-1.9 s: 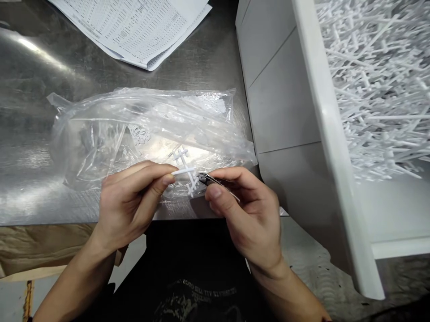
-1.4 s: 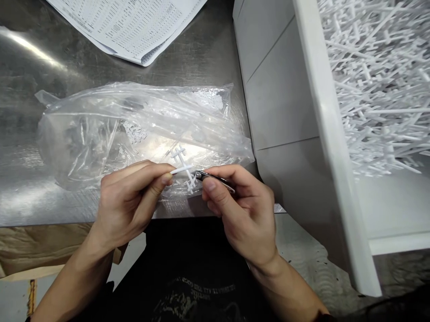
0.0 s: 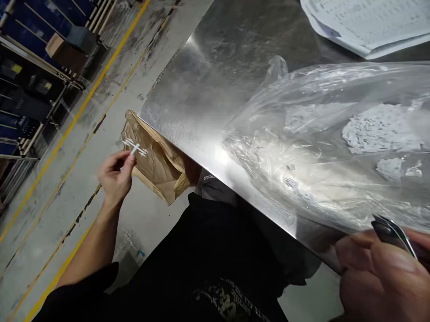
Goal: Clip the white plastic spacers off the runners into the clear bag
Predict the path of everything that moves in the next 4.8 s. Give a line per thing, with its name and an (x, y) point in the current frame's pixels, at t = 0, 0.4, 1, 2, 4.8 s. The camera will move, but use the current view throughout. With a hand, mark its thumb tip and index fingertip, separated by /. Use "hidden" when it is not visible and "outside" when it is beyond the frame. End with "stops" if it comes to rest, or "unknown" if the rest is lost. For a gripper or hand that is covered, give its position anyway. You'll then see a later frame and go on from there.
metal nail clippers: hidden (358, 224) hidden (400, 236) hidden
clear plastic bag: (343, 148) (343, 148) hidden (394, 136) (394, 136)
left hand: (137, 154)/(136, 153) (188, 163)/(193, 151) unknown

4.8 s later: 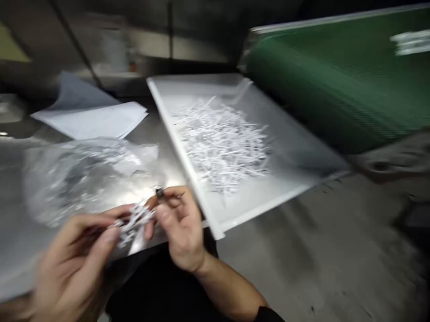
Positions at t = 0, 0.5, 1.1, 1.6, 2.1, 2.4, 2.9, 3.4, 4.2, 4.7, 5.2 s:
metal nail clippers: (161, 194) (113, 199) (157, 198) (155, 200) (156, 201) (161, 194) (156, 200) (156, 200) (160, 197) (161, 202) (160, 197)
white plastic runner: (136, 220) (103, 239) (142, 217) (146, 217) (150, 214) (154, 208) (152, 209) (154, 210) (147, 204) (142, 201) (143, 196)
right hand: (150, 209)/(159, 198) (103, 207)/(120, 197) (152, 204)/(157, 196) (152, 204)/(155, 200) (152, 202)/(154, 200) (155, 193)/(158, 196) (150, 201)/(154, 199) (150, 201)/(153, 207) (157, 197)/(158, 198) (157, 203)/(157, 202) (155, 199)/(155, 202)

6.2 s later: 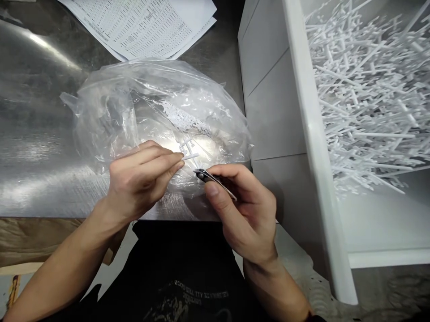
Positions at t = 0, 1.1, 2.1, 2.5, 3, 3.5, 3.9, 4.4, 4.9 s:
metal nail clippers: (212, 181) (218, 167) (220, 169) (219, 167) (220, 162) (218, 171) (216, 174) (215, 170) (223, 162)
white plastic runner: (190, 157) (197, 176) (199, 178) (199, 178) (202, 176) (199, 175) (198, 177) (198, 177) (198, 165)
left hand: (181, 162)/(186, 164) (180, 173)/(187, 182) (179, 175)/(186, 188) (177, 176)/(183, 191) (185, 179)/(188, 187) (186, 178)/(190, 183) (184, 177)/(189, 184) (177, 176)/(185, 187) (186, 170)/(191, 175)
right hand: (203, 183)/(204, 180) (210, 170)/(209, 158) (211, 170)/(210, 159) (208, 165)/(208, 160) (210, 157)/(207, 156) (206, 169)/(209, 162) (202, 174)/(204, 163) (205, 169)/(204, 163) (217, 166)/(217, 156)

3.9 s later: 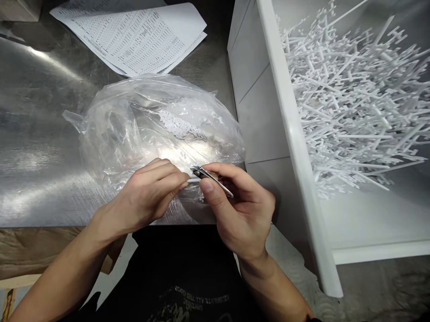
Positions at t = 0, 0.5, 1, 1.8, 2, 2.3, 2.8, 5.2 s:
metal nail clippers: (210, 178) (209, 174) (216, 166) (213, 187) (212, 181) (209, 191) (208, 185) (227, 177)
white plastic runner: (194, 181) (195, 181) (194, 169) (189, 175) (189, 169) (189, 167) (188, 166) hidden
left hand: (181, 182)/(186, 189) (174, 181)/(182, 191) (182, 175)/(188, 179) (174, 181)/(183, 184) (175, 173)/(184, 176) (175, 172)/(182, 176) (176, 171)/(182, 174) (244, 189)/(231, 153)
right hand: (197, 178)/(199, 168) (200, 173)/(199, 168) (211, 171)/(211, 161) (209, 190)/(205, 180) (208, 181)/(202, 176) (204, 192)/(202, 182) (205, 186)/(201, 179) (228, 187)/(213, 174)

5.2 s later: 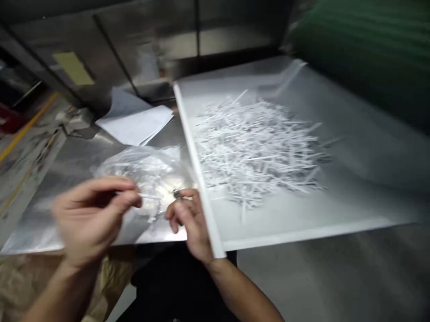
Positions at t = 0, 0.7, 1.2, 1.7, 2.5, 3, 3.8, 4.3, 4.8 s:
metal nail clippers: (179, 195) (163, 180) (163, 197) (161, 199) (161, 200) (165, 194) (161, 196) (165, 207) (165, 206)
white plastic runner: (152, 199) (141, 223) (152, 206) (153, 210) (154, 210) (156, 205) (159, 205) (153, 202) (153, 201)
left hand: (149, 189)/(146, 177) (139, 218)/(143, 220) (148, 207)/(148, 207) (150, 211)/(151, 207) (150, 213)/(151, 209) (153, 207)/(152, 205) (155, 207)/(158, 209) (150, 203)/(150, 202) (150, 202)/(150, 203)
right hand: (172, 200)/(174, 196) (156, 187)/(164, 181) (157, 199)/(162, 197) (156, 201)/(159, 201) (157, 204)/(158, 202) (159, 194)/(163, 199) (157, 195)/(161, 204) (162, 209)/(164, 212) (161, 209)/(162, 210)

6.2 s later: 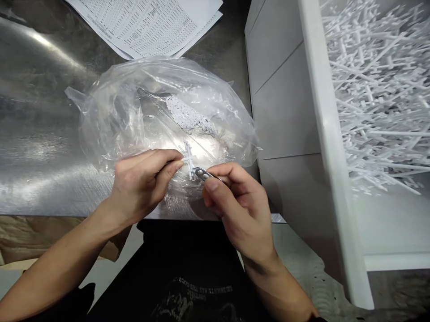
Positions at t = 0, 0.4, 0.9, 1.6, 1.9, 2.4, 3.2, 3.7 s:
metal nail clippers: (207, 176) (211, 170) (211, 167) (215, 164) (210, 172) (208, 171) (214, 190) (214, 191)
white plastic runner: (189, 160) (195, 178) (196, 182) (196, 179) (198, 181) (199, 181) (193, 169) (194, 167)
left hand: (182, 159)/(182, 162) (183, 180)/(192, 184) (187, 184)/(191, 186) (190, 180)/(192, 184) (189, 181)/(192, 187) (188, 182)/(193, 192) (187, 171)/(191, 174) (184, 171)/(189, 174)
right hand: (204, 175)/(206, 182) (204, 178)/(209, 173) (204, 172)/(206, 168) (211, 159)/(211, 168) (208, 170)/(206, 177) (204, 168)/(202, 176) (207, 191)/(210, 192) (205, 194)/(208, 193)

